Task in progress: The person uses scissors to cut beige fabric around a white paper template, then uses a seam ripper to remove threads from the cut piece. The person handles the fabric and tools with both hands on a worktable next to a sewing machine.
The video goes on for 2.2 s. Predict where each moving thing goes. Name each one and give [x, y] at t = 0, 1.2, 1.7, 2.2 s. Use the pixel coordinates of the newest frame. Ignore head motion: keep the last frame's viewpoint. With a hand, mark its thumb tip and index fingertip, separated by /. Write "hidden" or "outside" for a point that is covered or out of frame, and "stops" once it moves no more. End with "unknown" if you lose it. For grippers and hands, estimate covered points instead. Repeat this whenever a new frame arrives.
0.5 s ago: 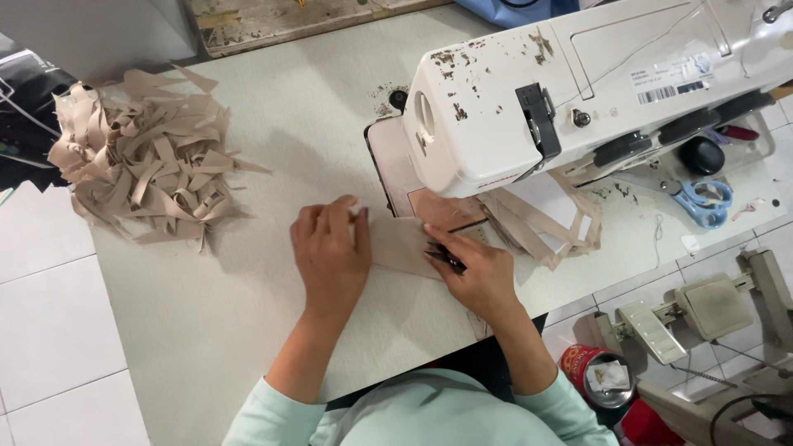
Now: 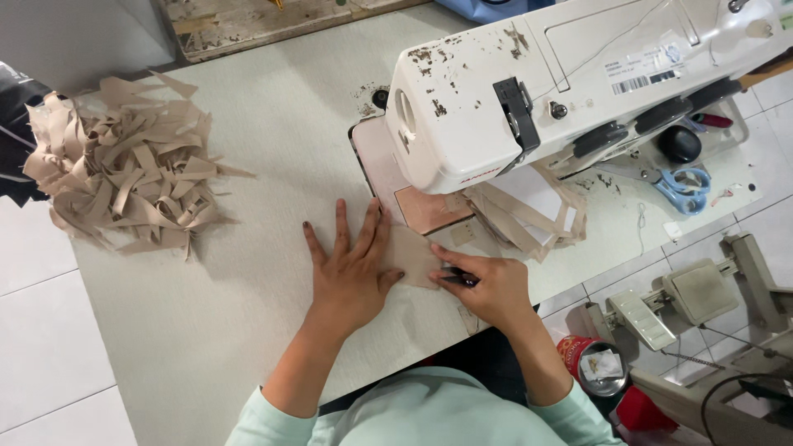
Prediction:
plain beige pentagon fabric piece: [411, 256] [303, 197] stops
beige fabric piece with white template: [527, 204] [519, 206] [420, 247] [425, 278]
small black thread snips: [458, 276] [583, 234] [475, 309] [466, 280]
left hand: [399, 279]/[387, 222] [407, 253]/[423, 239] [420, 264]/[436, 259] [442, 291]/[423, 291]
right hand: [438, 286]/[437, 259] [553, 221]/[553, 219] [435, 304]/[446, 314] [430, 310]/[421, 268]

